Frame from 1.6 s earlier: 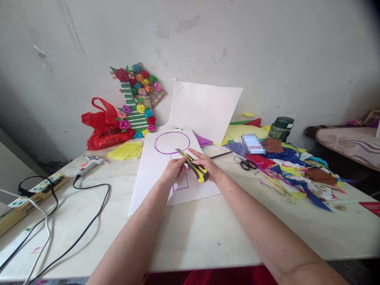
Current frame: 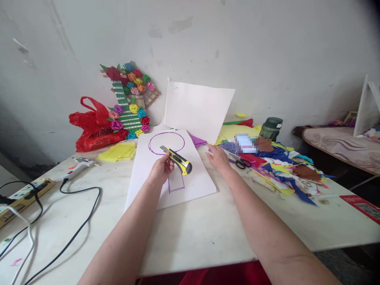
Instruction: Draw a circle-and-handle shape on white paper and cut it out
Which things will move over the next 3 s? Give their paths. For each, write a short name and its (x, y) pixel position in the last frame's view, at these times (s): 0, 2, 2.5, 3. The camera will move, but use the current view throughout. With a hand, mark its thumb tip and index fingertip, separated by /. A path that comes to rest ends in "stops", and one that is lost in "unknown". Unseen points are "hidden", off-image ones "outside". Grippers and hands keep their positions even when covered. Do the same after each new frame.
white board with purple outline drawing: (169, 167) (146, 148) (134, 138) (114, 126)
yellow and black utility knife: (179, 161) (213, 169) (214, 158) (214, 158)
dark purple marker pen: (229, 159) (221, 156) stops
purple paper sheet: (198, 141) (198, 141) (194, 139) (191, 137)
left hand: (170, 152)/(171, 156) (116, 160)/(113, 161) (110, 151)/(108, 154) (100, 147)/(99, 152)
right hand: (208, 153)/(206, 145) (215, 160)/(210, 160) (179, 154)/(172, 152) (190, 142)/(186, 141)

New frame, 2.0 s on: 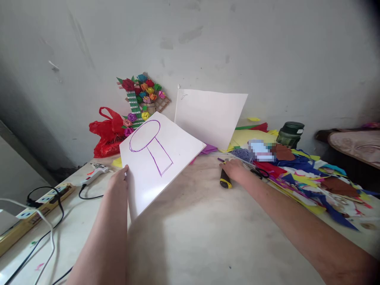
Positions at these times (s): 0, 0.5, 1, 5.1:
white board with purple outline drawing: (157, 154) (146, 145) (129, 132) (180, 183)
yellow and black utility knife: (225, 177) (226, 166) (226, 166) hidden
purple paper sheet: (208, 149) (205, 146) (201, 143) (198, 144)
left hand: (129, 167)/(126, 167) (124, 158)/(121, 161) (115, 154)/(114, 160) (172, 175)/(161, 167)
right hand: (228, 169)/(222, 168) (189, 161)/(182, 159) (200, 149)/(196, 147) unknown

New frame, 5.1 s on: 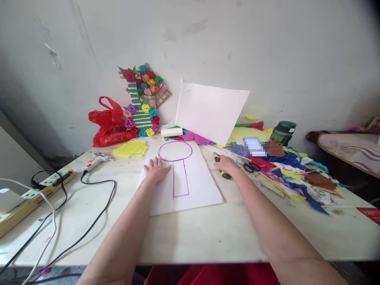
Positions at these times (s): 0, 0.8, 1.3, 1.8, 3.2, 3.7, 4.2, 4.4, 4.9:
yellow and black utility knife: hidden (205, 163) (197, 158) (195, 159) (203, 148) (208, 150) (206, 150) stops
left hand: (170, 165)/(160, 158) (170, 163)/(161, 157) (166, 155)/(163, 146) (181, 160)/(182, 152) (176, 169)/(171, 156) (162, 156)/(164, 153) (162, 161)/(166, 157) stops

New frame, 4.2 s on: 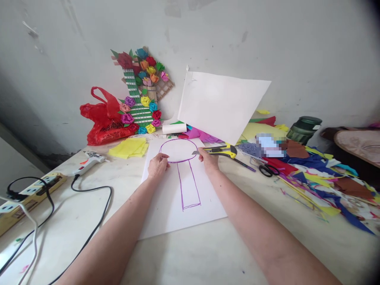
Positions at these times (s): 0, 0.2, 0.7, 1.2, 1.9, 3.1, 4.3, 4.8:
yellow and black utility knife: (217, 151) (216, 151) (216, 152) (212, 152) (209, 151) stops
left hand: (165, 162)/(169, 158) (166, 163)/(169, 158) (168, 163)/(171, 160) (168, 165)/(170, 160) (171, 164)/(171, 161) stops

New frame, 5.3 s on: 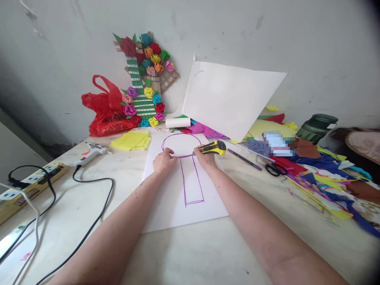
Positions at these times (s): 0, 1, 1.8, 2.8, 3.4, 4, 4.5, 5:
left hand: (173, 159)/(173, 154) (173, 159)/(173, 155) (181, 159)/(175, 155) stops

